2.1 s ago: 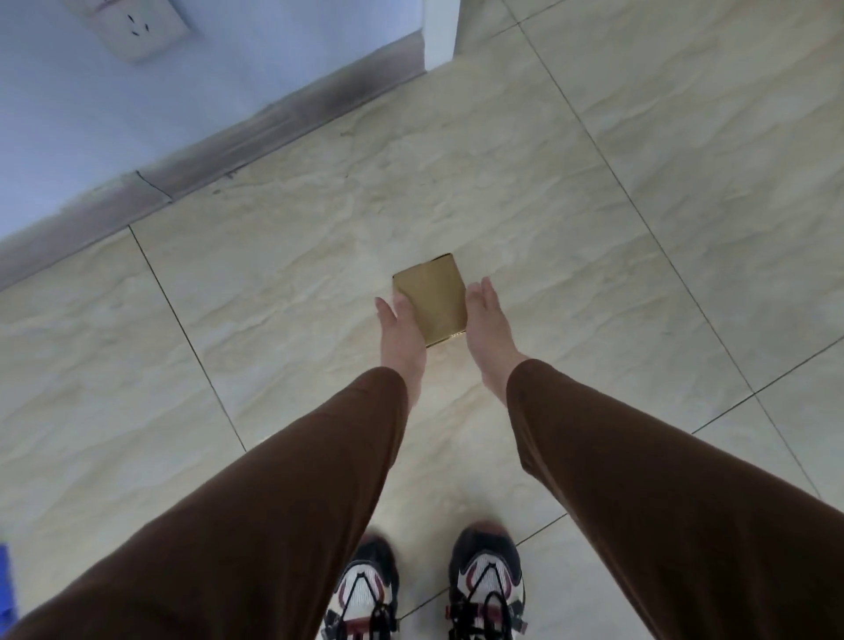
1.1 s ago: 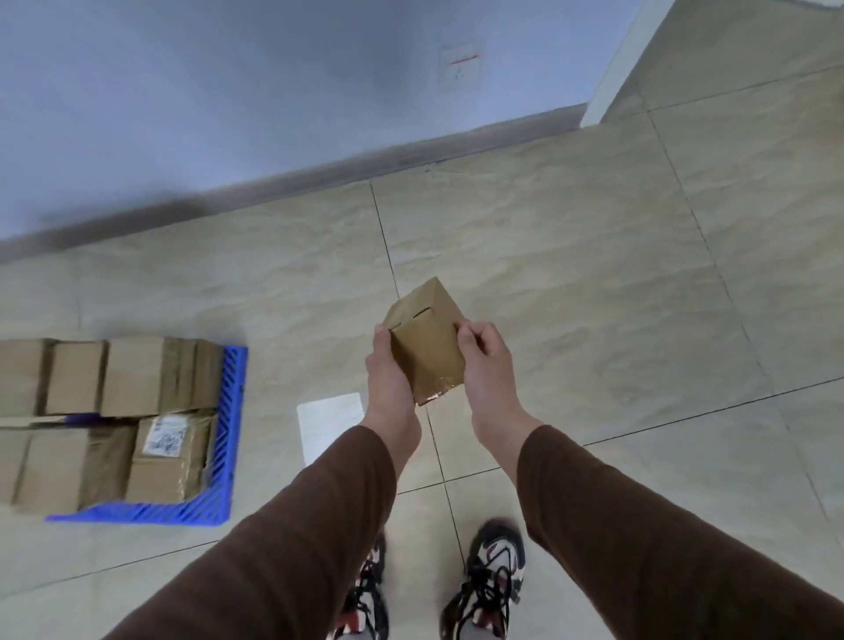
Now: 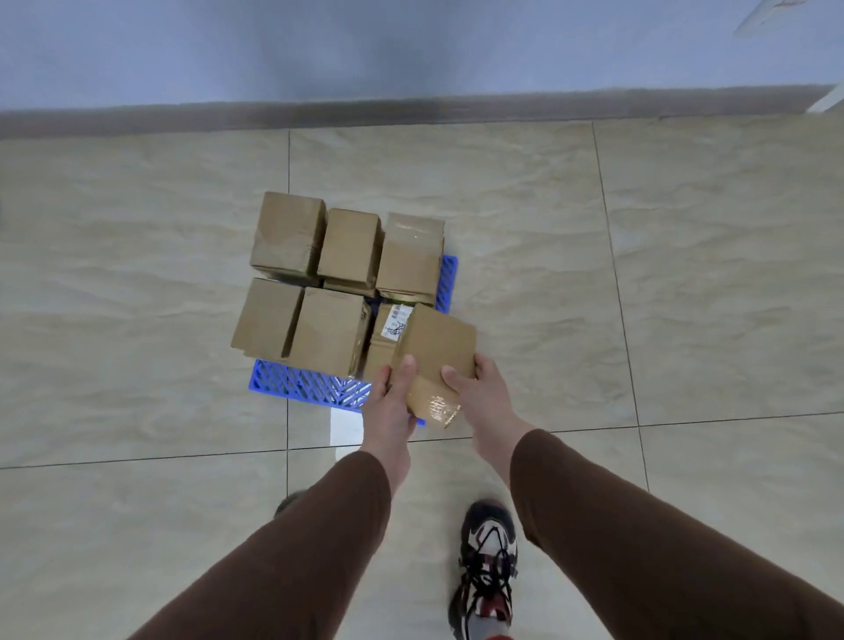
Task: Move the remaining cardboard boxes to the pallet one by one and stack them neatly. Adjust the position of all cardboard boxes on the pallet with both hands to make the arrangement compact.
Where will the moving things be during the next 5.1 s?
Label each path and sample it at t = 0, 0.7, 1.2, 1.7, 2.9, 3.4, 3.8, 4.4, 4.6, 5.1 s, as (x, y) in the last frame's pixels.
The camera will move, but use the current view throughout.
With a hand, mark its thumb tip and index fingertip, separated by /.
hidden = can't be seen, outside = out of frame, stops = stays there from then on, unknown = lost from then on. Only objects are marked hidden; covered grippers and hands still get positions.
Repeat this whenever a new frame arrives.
plain brown cardboard box: (437, 359) (398, 335) (399, 336) (397, 336) (410, 329) (428, 271) (434, 233) (436, 185) (437, 179) (435, 171)
blue plastic pallet: (356, 330) (356, 330) (356, 330) (356, 330) (352, 315) (364, 277) (370, 248) (372, 208) (372, 203) (371, 199)
scuffed cardboard box: (287, 234) (287, 234) (287, 234) (287, 234) (286, 229) (293, 185) (300, 149) (303, 109) (302, 103) (302, 97)
small narrow cardboard box: (350, 245) (350, 245) (350, 245) (350, 245) (351, 238) (356, 190) (361, 153) (362, 110) (361, 105) (359, 99)
cardboard box with glossy taped end: (411, 255) (411, 255) (411, 255) (411, 255) (417, 244) (419, 190) (422, 151) (420, 105) (418, 100) (417, 94)
tan taped cardboard box: (266, 317) (266, 317) (266, 317) (266, 317) (270, 312) (289, 269) (300, 232) (306, 191) (307, 185) (305, 177)
pale taped cardboard box: (328, 331) (328, 331) (328, 331) (328, 331) (336, 323) (355, 274) (364, 237) (366, 192) (367, 185) (364, 177)
cardboard box with white label: (388, 340) hidden hidden hidden (401, 377) (418, 322) (426, 283) (429, 239) (429, 233) (426, 226)
flat taped cardboard box: hidden hidden hidden hidden (270, 353) (295, 314) (307, 280) (313, 241) (314, 236) (315, 230)
flat taped cardboard box: hidden hidden hidden hidden hidden (354, 322) (365, 285) (370, 244) (370, 239) (370, 232)
left hand: (416, 360)/(405, 363) (383, 358)/(380, 365) (377, 362)/(384, 371) (370, 360)/(360, 371) (279, 357)/(298, 370) (292, 314)/(311, 329) (303, 280)/(322, 305) (311, 239)/(327, 267) (310, 236)/(328, 263) (327, 255)/(332, 276)
right hand: (443, 368)/(462, 354) (399, 362)/(432, 339) (398, 369)/(432, 347) (398, 368)/(429, 349) (388, 377)/(388, 393) (408, 323)/(410, 344) (417, 278)/(425, 311) (425, 239)/(430, 271) (425, 234)/(435, 266) (404, 248)/(418, 269)

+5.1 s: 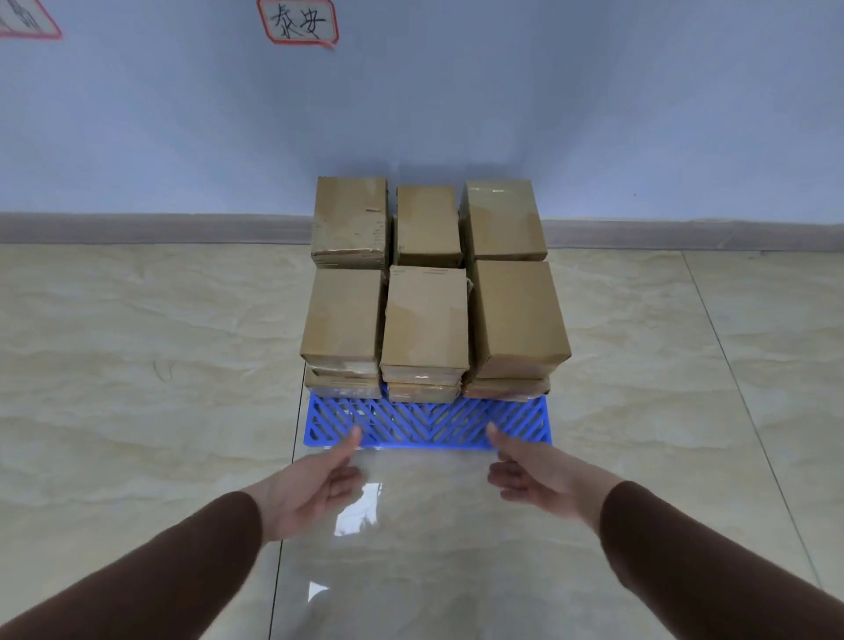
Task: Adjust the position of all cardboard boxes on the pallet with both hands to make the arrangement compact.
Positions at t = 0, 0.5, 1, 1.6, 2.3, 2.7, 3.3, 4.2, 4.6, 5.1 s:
pale taped cardboard box: (426, 319) (426, 319) (426, 319) (426, 319) (427, 316) (427, 310) (428, 305) stops
flat taped cardboard box: (343, 384) (343, 384) (343, 384) (343, 384) (353, 386) (350, 382) (350, 382) (352, 369) stops
left hand: (361, 434)/(363, 461) (295, 220)/(283, 230) (347, 219)/(352, 249) (339, 206)/(328, 232) (325, 311)/(358, 333) (281, 350)/(327, 388) (405, 346)/(441, 374) (352, 334)/(393, 357) (346, 342)/(378, 366) (301, 286)/(346, 323)
right hand: (482, 428)/(489, 448) (558, 186)/(549, 198) (517, 209)/(500, 247) (543, 206)/(543, 239) (551, 305)/(499, 336) (588, 362)/(531, 385) (454, 349)/(418, 368) (506, 346)/(469, 363) (518, 354)/(485, 365) (570, 294)/(529, 325)

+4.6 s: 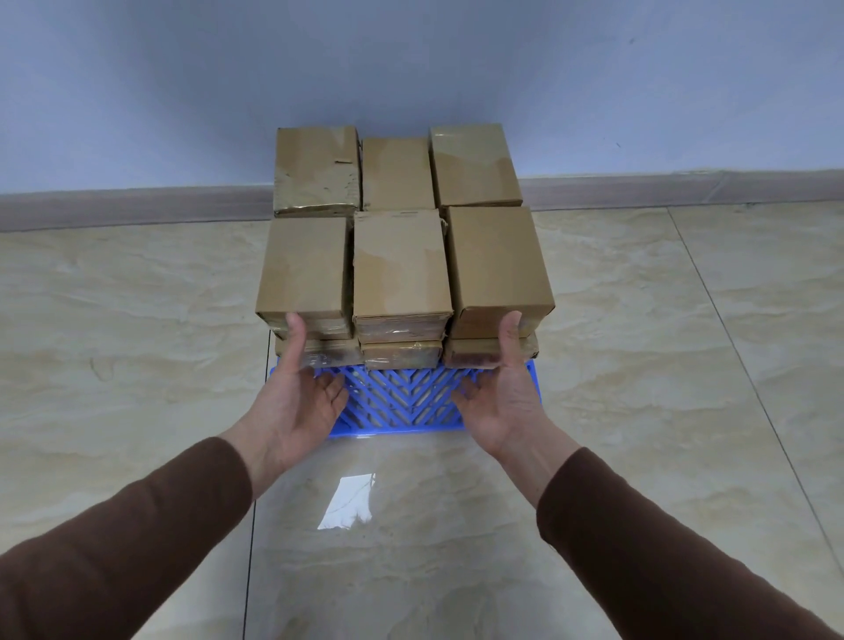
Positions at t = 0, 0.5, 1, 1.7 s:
left hand: (304, 314)/(348, 343) (250, 255)/(310, 298) (272, 241)/(329, 272) (267, 245)/(316, 278)
right hand: (504, 315)/(469, 335) (559, 247)/(515, 288) (535, 235)/(487, 275) (545, 232)/(516, 277)

